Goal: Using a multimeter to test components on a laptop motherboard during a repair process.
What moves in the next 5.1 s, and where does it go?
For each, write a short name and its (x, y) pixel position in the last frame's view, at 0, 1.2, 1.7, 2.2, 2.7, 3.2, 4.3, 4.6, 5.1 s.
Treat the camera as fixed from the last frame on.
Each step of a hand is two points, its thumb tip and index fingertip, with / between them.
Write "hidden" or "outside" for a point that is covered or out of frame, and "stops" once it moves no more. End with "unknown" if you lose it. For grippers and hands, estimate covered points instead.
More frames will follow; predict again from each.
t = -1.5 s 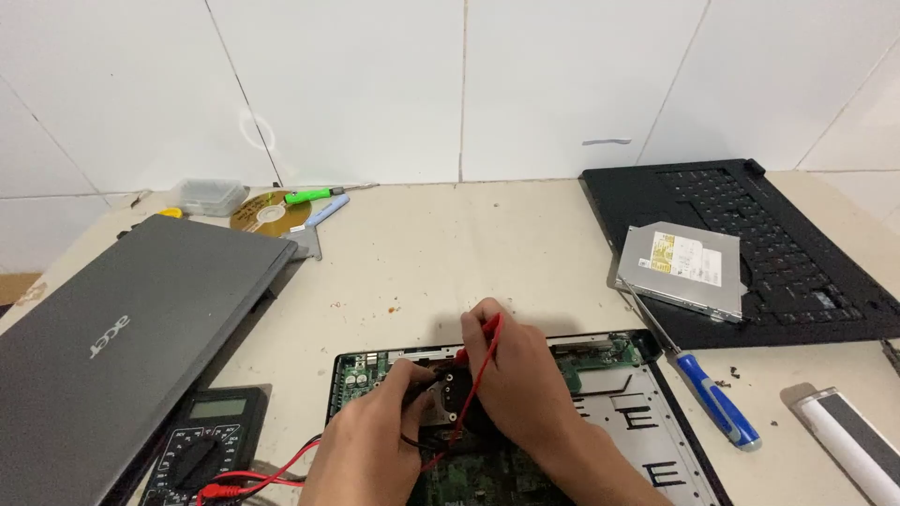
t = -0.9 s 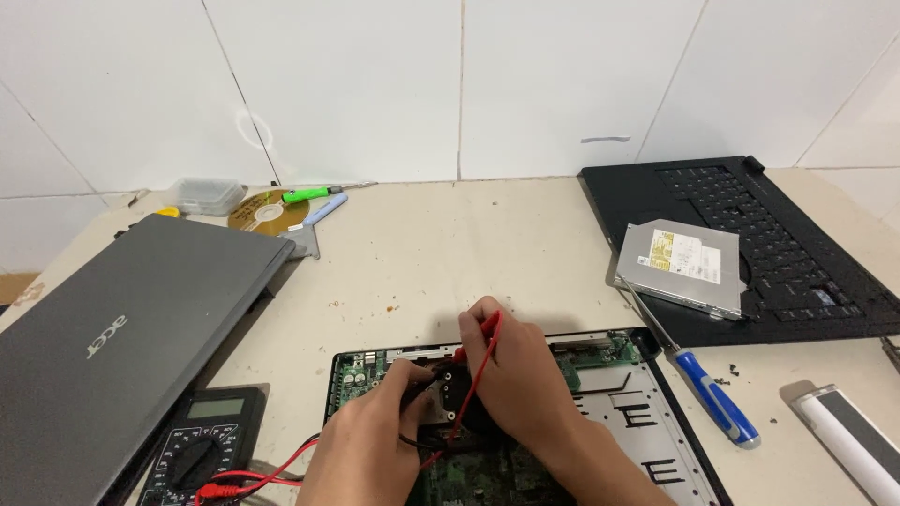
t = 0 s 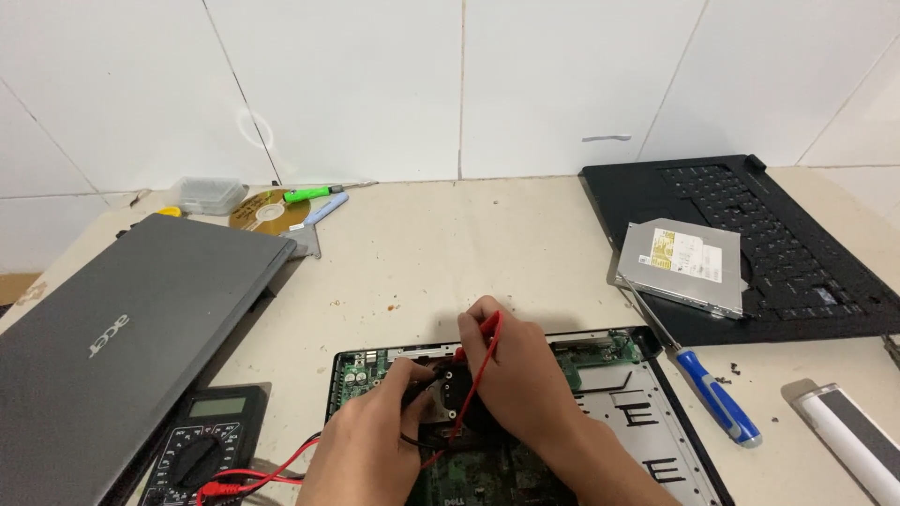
red multimeter probe: (480, 335) (512, 320) (517, 319) (518, 320) (515, 321) (516, 320) (515, 321) (516, 321) (614, 304)
black multimeter probe: (425, 382) (449, 375) (451, 375) (456, 376) (457, 375) (457, 376) (457, 378) (454, 376) (451, 383)
left hand: (425, 399)/(428, 385) (442, 389)/(451, 373) (446, 386)/(455, 375) (453, 387)/(462, 376) (451, 390)/(460, 375) (453, 392)/(462, 379) (451, 394)/(460, 381) (448, 392)/(458, 377) (461, 388)/(464, 381)
right hand: (462, 315)/(475, 349) (503, 294)/(506, 333) (510, 290)/(519, 332) (510, 292)/(520, 333) (507, 293)/(522, 334) (505, 294)/(511, 334) (504, 297)/(511, 333) (507, 292)/(520, 336) (626, 267)/(592, 315)

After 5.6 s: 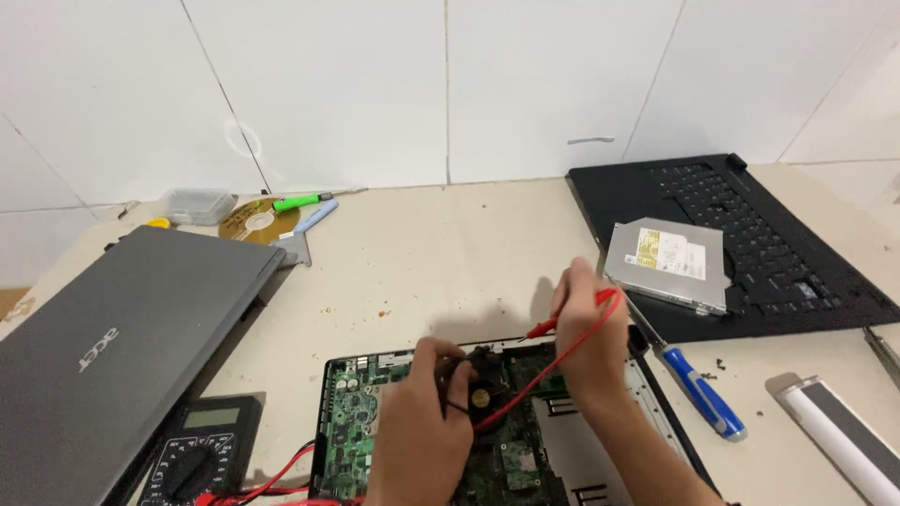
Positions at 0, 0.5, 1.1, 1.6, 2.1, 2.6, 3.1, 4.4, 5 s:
red multimeter probe: (570, 315) (533, 325) (528, 327) (525, 329) (525, 329) (524, 330) stops
left hand: (467, 366)/(463, 364) (465, 371)/(458, 381) (466, 372)/(455, 380) (465, 373)/(456, 383) (467, 372)/(455, 385) (469, 377)/(459, 386) (473, 383)/(476, 372) (470, 365)/(476, 360) (471, 365)/(478, 364)
right hand: (574, 265)/(564, 321) (527, 282)/(533, 334) (521, 285)/(534, 336) (517, 285)/(529, 339) (519, 285)/(526, 338) (513, 289)/(536, 336) (512, 289)/(528, 337) stops

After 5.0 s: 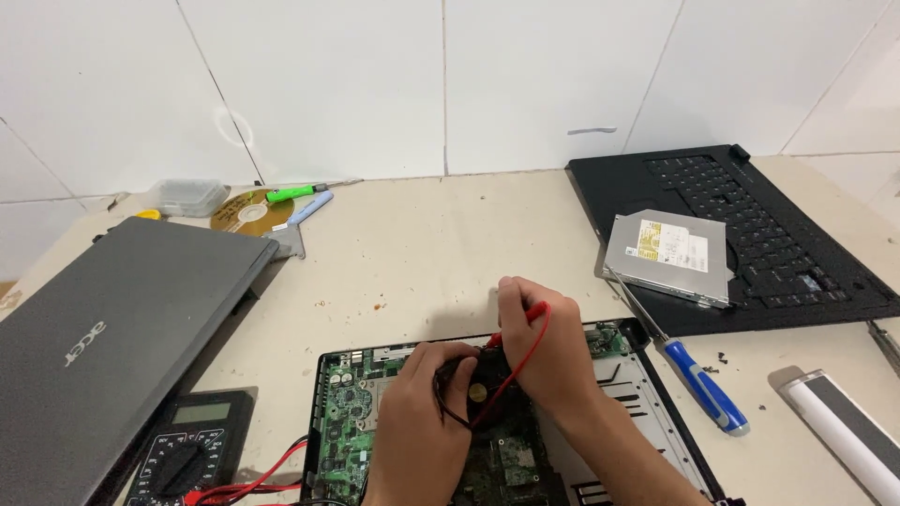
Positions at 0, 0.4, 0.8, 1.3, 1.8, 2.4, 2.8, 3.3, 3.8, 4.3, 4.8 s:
red multimeter probe: (516, 326) (517, 325) (516, 327) (516, 326) (517, 326) (563, 304) (559, 318) (540, 321) stops
black multimeter probe: (451, 365) (452, 365) (453, 365) (453, 365) (453, 365) (460, 369) (468, 369) (477, 374) stops
left hand: (467, 358)/(474, 357) (467, 362)/(476, 357) (468, 361)/(477, 357) (468, 361)/(477, 357) (466, 362)/(477, 359) (478, 366)/(486, 353) (483, 372)/(488, 364) (486, 374)/(495, 358) stops
right hand: (505, 281)/(525, 332) (505, 281)/(523, 333) (505, 285)/(524, 331) (504, 283)/(526, 330) (504, 284)/(524, 331) (558, 263)/(558, 312) (557, 260)/(550, 330) (532, 277)/(556, 325) (525, 277)/(548, 328) stops

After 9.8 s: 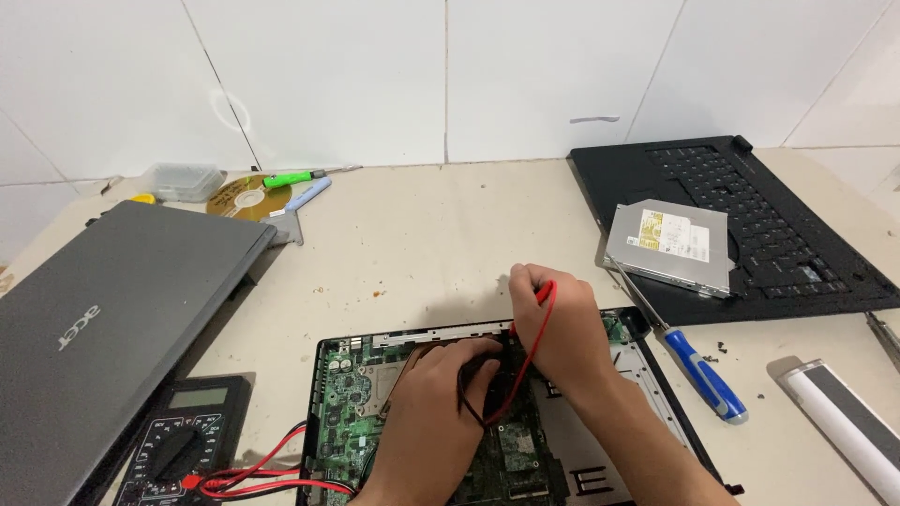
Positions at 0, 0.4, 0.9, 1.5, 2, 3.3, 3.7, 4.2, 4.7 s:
right hand: (519, 272)/(542, 315) (519, 270)/(543, 315) (522, 271)/(545, 312) (530, 270)/(548, 316) (530, 266)/(551, 315) (541, 267)/(555, 315) (533, 267)/(549, 318) stops

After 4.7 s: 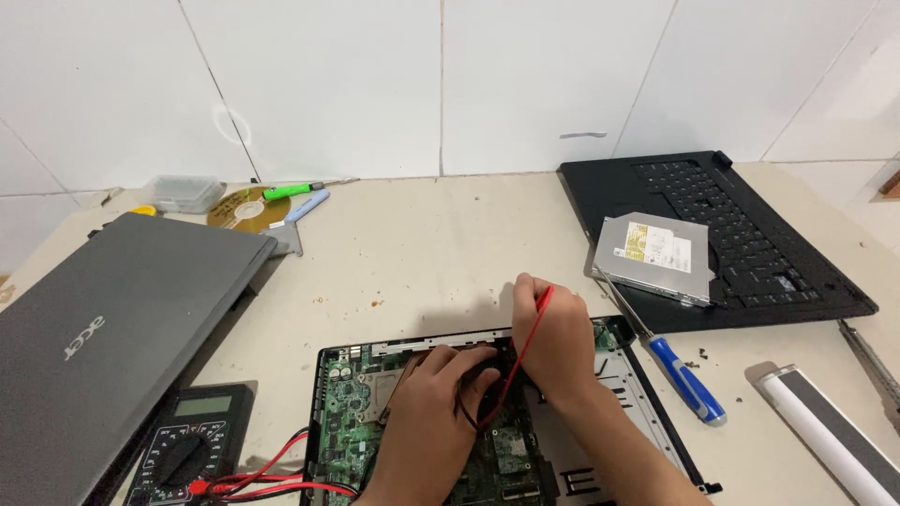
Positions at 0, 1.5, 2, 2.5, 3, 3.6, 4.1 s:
red multimeter probe: (530, 318) (589, 346) (600, 329) (584, 320) stops
black multimeter probe: (478, 368) hidden (472, 339) (483, 330) (487, 330) (488, 329) (497, 326)
left hand: (489, 369)/(493, 351) (491, 383)/(498, 366) (498, 333)/(496, 342) (498, 324)/(503, 332) (501, 323)/(504, 338) (506, 318)/(503, 335) (511, 315)/(514, 332)
right hand: (524, 282)/(542, 327) (556, 328)/(574, 347) (583, 293)/(618, 328) (563, 286)/(589, 319) (560, 285)/(588, 317) (562, 286)/(592, 319) (562, 287)/(593, 322)

